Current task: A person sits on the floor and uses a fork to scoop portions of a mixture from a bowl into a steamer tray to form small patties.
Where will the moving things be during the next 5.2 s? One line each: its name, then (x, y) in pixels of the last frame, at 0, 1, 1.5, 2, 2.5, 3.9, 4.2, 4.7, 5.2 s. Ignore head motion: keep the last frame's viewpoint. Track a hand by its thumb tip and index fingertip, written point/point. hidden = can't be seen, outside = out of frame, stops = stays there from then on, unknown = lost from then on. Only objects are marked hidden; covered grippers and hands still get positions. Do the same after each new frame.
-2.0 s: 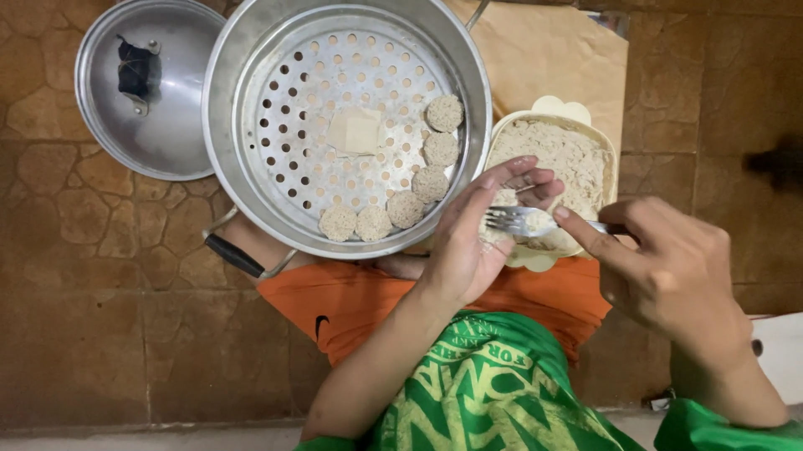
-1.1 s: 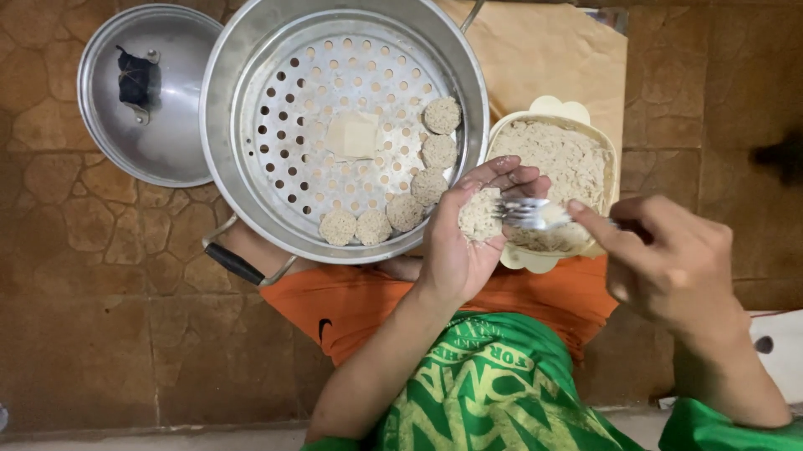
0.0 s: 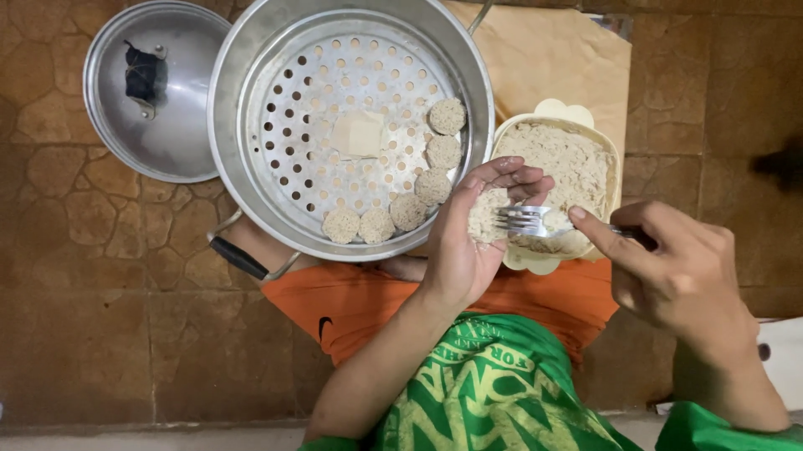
metal fork: (572, 224) (574, 217) (567, 218) (569, 224) (574, 218) (549, 233) (543, 230) (572, 220) (625, 187)
round beige patty: (489, 215) (491, 219) (492, 217) (487, 214) (481, 216) (487, 221) (487, 225) (489, 217) (475, 201)
left hand: (481, 180)/(518, 165) (483, 179)/(525, 167) (483, 179)/(522, 165) (471, 172)/(517, 162) (466, 187)/(512, 159) (487, 193)/(508, 172) (486, 198)/(512, 175) (473, 179)/(528, 166) (455, 168)/(505, 149)
right hand: (647, 245)/(575, 217) (648, 232)/(577, 207) (639, 242)/(574, 214) (634, 243)/(575, 219) (645, 248)/(580, 210) (612, 257)/(560, 223) (612, 235)/(559, 224) (651, 244)/(578, 213) (698, 209)/(643, 182)

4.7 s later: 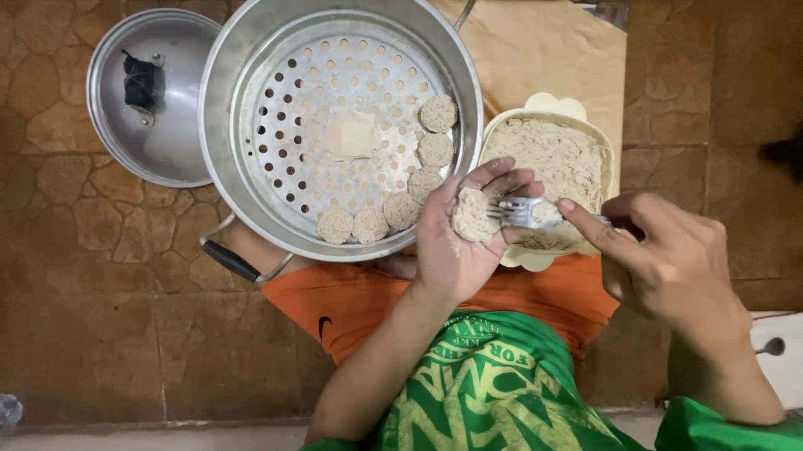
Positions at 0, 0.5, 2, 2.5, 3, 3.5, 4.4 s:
metal fork: (560, 215) (614, 180) (623, 165) (626, 163) (617, 157) (611, 162) (628, 174)
round beige patty: (474, 215) (459, 199) (441, 179) stops
left hand: (456, 177)/(512, 163) (438, 167)/(488, 146) (431, 153)/(466, 137) stops
right hand: (641, 237)/(565, 208) (689, 201)/(632, 175) (660, 175)/(659, 218) (638, 167)/(672, 167) (657, 155)/(669, 160) (644, 149)/(674, 172) (648, 173)/(653, 166)

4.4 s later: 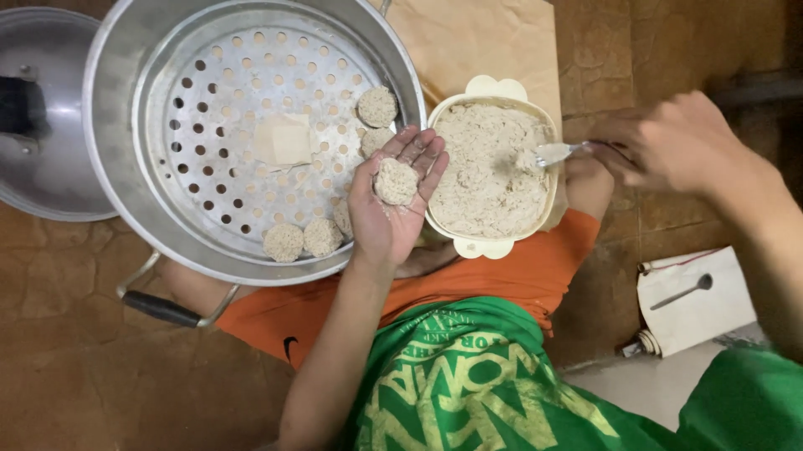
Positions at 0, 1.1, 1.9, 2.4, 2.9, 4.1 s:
metal fork: (578, 149) (514, 194) (527, 204) (527, 206) (507, 225) (525, 218)
round beige patty: (397, 182) (434, 215) (443, 225) stops
left hand: (381, 155)/(414, 132) (432, 176)/(461, 153) (444, 188)/(478, 172) (443, 186)/(478, 167) (444, 185)/(476, 168) (435, 186)/(476, 172)
right hand: (597, 147)/(600, 139) (567, 208)/(520, 198) (604, 226)/(539, 202) (602, 217)/(542, 201) (575, 216)/(519, 213) (602, 223)/(537, 208)

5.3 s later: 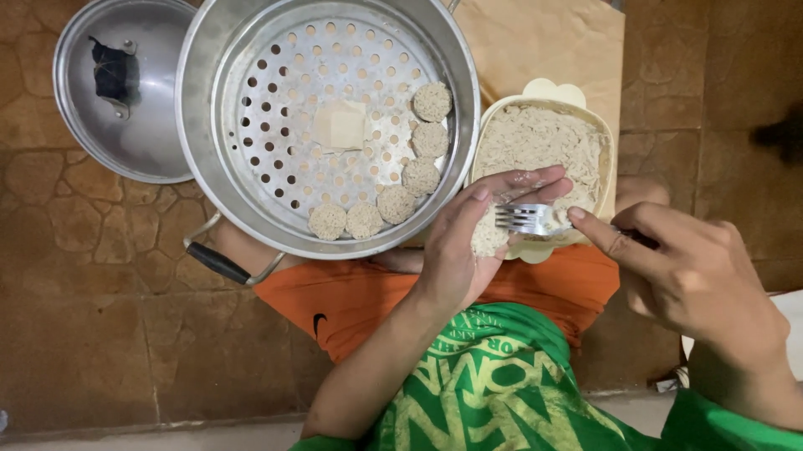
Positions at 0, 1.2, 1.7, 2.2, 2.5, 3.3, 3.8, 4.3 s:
metal fork: (568, 223) (567, 215) (548, 219) (541, 227) (529, 227) (554, 217) (536, 230) (548, 226)
round beige patty: (489, 228) (487, 222) (487, 221) (484, 217) (483, 216) (472, 208) (483, 209) (475, 209)
left hand: (493, 191)/(537, 177) (484, 176)/(544, 173) (477, 177)/(534, 173) (460, 171)/(529, 171) (459, 172)/(526, 171) (465, 174)/(488, 149) (476, 176)/(500, 160) (469, 178)/(491, 162)
right hand: (645, 245)/(581, 216) (650, 237)/(580, 203) (618, 255)/(564, 218) (609, 258)/(557, 223) (595, 241)/(539, 216) (624, 228)/(566, 209) (612, 231)/(548, 216) (609, 243)/(569, 222)

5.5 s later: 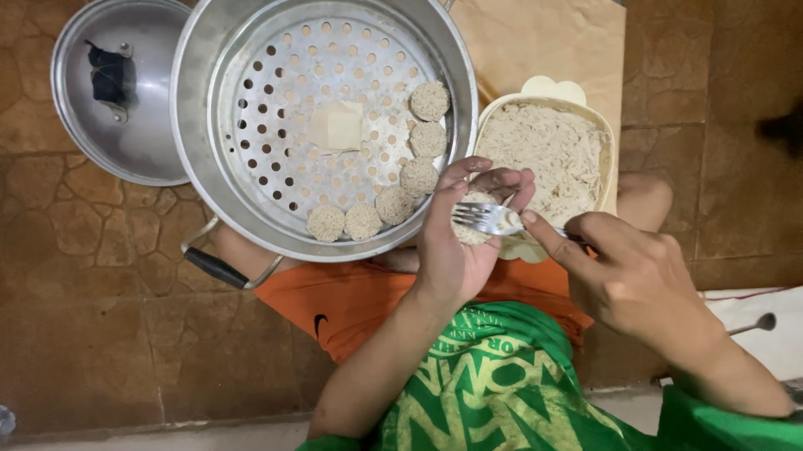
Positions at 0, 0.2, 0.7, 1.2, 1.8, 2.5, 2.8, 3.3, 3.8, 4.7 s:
metal fork: (524, 223) (547, 222) (544, 223) (547, 225) (562, 222) (545, 235) (544, 231) (546, 233) (638, 170) (617, 213)
round beige patty: (474, 218) (474, 219) (473, 221) (476, 224) (470, 222) (467, 217) (467, 216) (467, 217) (438, 191) (435, 177)
left hand: (469, 186)/(485, 170) (472, 185)/(489, 171) (468, 187)/(489, 171) (474, 192)/(497, 176) (452, 182)/(489, 162) (464, 185)/(502, 173) (460, 183)/(491, 173) (474, 189)/(493, 173) (413, 159)/(463, 150) (424, 147)/(459, 136)
right hand: (588, 250)/(533, 217) (606, 261)/(563, 217) (606, 255)/(557, 217) (627, 249)/(562, 219) (626, 248)/(574, 213) (614, 245)/(552, 223) (611, 227)/(549, 221) (616, 244)/(554, 221) (675, 181)/(670, 183) (669, 203)/(672, 220)

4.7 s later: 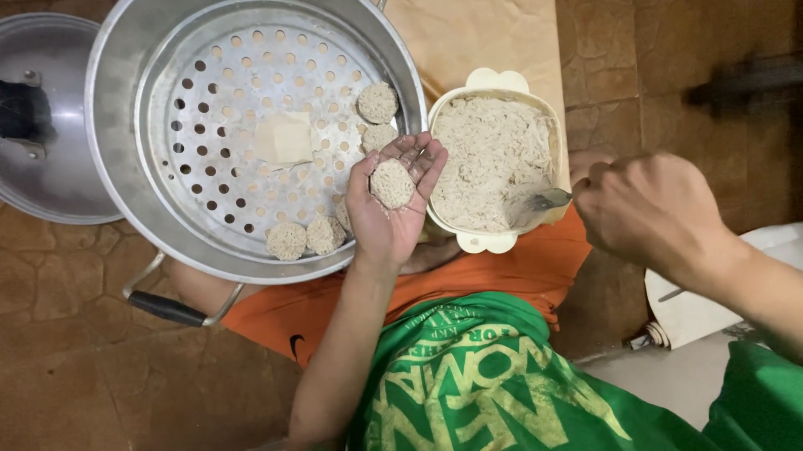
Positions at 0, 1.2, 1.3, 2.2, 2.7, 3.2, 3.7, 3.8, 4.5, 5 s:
metal fork: (571, 197) (560, 193) (560, 193) (555, 181) (501, 214) (522, 218) (521, 230) (517, 234) (528, 217) (525, 233)
round beige patty: (391, 184) (395, 180) (395, 180) (415, 191) (450, 221) (455, 223) (455, 225) (459, 225) (458, 230) (454, 224)
left hand: (376, 155)/(410, 141) (381, 151)/(413, 136) (380, 151)/(413, 137) (402, 158)/(443, 143) (441, 183)/(485, 169) (457, 196)/(482, 176) (453, 191)/(482, 178) (455, 190)/(488, 184) (460, 194)/(494, 181) (452, 187)/(483, 176)
right hand: (617, 182)/(621, 198) (574, 186)/(568, 187) (573, 186)/(568, 186) (591, 192)/(559, 176) (543, 209)/(505, 207) (575, 222)/(534, 210) (593, 230)/(530, 221) (581, 227)/(523, 223) (595, 233)/(541, 213) (600, 233)/(532, 226)

